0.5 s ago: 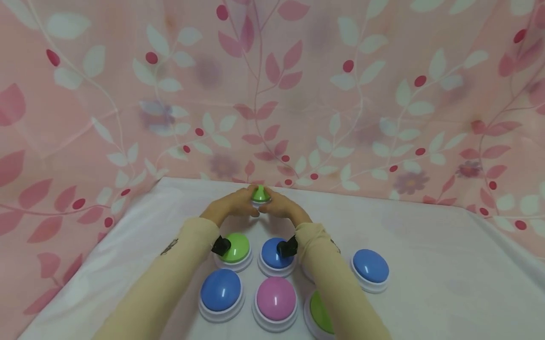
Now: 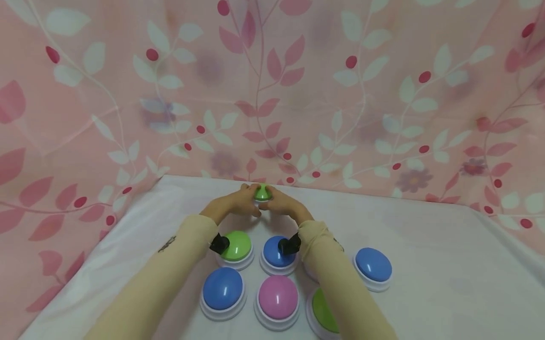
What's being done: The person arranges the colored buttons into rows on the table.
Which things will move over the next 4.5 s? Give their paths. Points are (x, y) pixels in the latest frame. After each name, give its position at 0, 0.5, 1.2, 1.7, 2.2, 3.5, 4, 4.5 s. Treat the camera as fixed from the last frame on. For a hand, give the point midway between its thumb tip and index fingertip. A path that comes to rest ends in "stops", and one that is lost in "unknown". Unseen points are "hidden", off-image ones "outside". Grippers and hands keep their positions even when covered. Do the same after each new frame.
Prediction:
green button with white base: (262, 195) (262, 196) (262, 198) (266, 200) (270, 193) (325, 224) (360, 254) (394, 301)
left hand: (258, 200) (257, 199) (257, 201) (259, 203) (261, 196) (309, 234) (341, 267) (375, 314)
right hand: (261, 196) (263, 198) (264, 197) (267, 197) (269, 190) (322, 220) (357, 251) (391, 300)

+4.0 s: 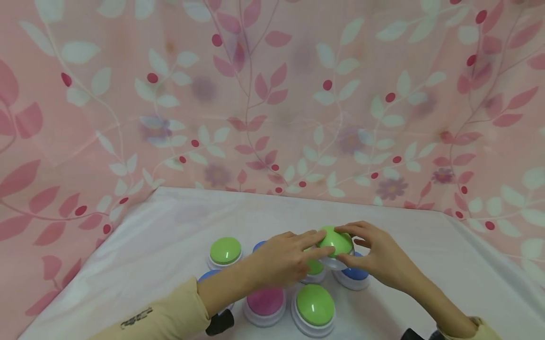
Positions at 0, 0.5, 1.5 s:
green button with white base: (335, 246) (363, 286) (369, 316)
left hand: (320, 261) (350, 301) (367, 338)
right hand: (335, 246) (364, 289) (370, 316)

